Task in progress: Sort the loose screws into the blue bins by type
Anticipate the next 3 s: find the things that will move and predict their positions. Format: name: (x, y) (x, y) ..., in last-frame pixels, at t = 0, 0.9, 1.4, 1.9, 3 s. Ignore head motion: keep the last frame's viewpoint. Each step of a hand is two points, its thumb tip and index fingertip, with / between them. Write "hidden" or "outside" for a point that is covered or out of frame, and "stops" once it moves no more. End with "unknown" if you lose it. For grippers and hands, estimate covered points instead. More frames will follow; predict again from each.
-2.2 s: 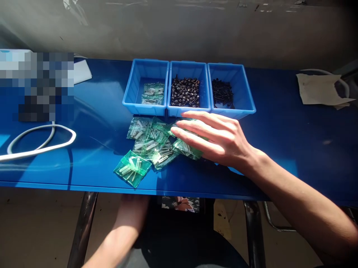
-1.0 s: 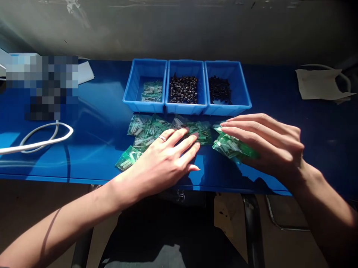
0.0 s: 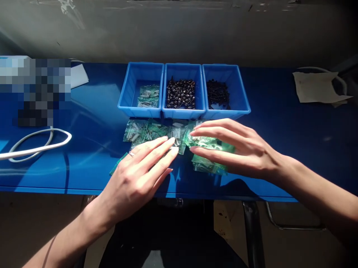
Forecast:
bunch of green screw packets: (211, 153) (228, 170) (240, 180) (234, 164) (204, 166)
pile of green screw packets: (150, 136) (158, 138) (168, 143) (168, 145) (173, 144)
left hand: (167, 167)/(177, 151) (179, 158)/(184, 139) (172, 155)/(174, 134) (152, 158)/(162, 138) (155, 153)/(174, 142)
right hand: (205, 150)/(192, 150) (226, 162)/(213, 161) (248, 164)/(224, 167) (225, 155)/(214, 152) (214, 177)/(208, 181)

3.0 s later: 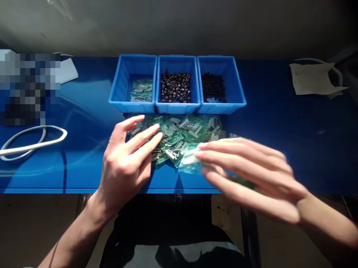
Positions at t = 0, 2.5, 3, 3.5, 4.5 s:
bunch of green screw packets: (199, 160) (197, 175) stops
small stack of green screw packets: (142, 91) (142, 91) (132, 76) (114, 48) (203, 145)
pile of green screw packets: (168, 139) (158, 142) stops
left hand: (149, 149)/(168, 137) (154, 191)/(159, 174) (117, 175)/(127, 165) (148, 177)/(141, 156) (135, 146)/(149, 140)
right hand: (209, 171)/(203, 175) (179, 123)/(173, 117) unknown

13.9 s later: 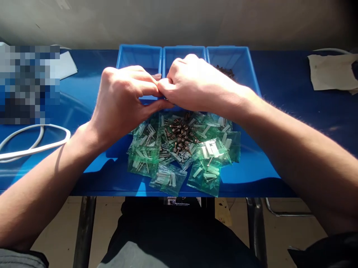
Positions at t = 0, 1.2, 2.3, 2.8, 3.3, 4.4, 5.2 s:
left hand: (165, 95)/(167, 98) (160, 98)/(164, 98) (163, 97)/(162, 97) (166, 101)/(165, 96) (167, 101)/(165, 100) (163, 104)/(170, 97) (160, 98)/(171, 81)

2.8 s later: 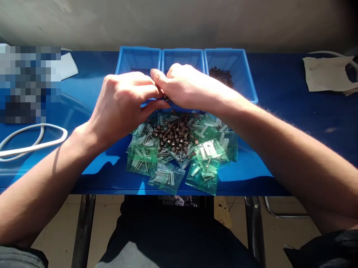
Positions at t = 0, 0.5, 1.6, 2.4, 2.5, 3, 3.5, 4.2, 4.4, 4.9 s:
left hand: (165, 101)/(165, 97) (166, 102)/(165, 101) (162, 105)/(169, 98) (160, 99)/(170, 83) (158, 99)/(171, 65) (163, 98)/(165, 52) (166, 98)/(167, 55) (171, 107)/(167, 61) (167, 106)/(170, 97) (166, 106)/(170, 95)

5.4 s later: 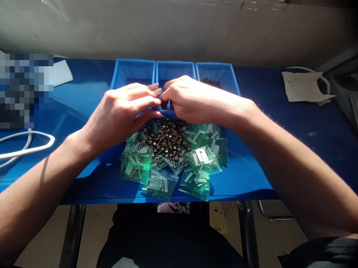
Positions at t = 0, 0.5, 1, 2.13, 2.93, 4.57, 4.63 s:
bunch of black screws: (211, 83) hidden hidden (210, 93) (213, 99) hidden (208, 97)
left hand: (161, 114)/(162, 105) (160, 114)/(163, 107) (161, 113)/(162, 106) (160, 117)/(161, 106) (156, 105)/(156, 95) (151, 105)/(156, 100) (151, 105)/(156, 100)
right hand: (172, 107)/(171, 116) (170, 91)/(174, 99) (175, 97)/(174, 109) (199, 111)/(197, 96) (213, 98)/(208, 92) unknown

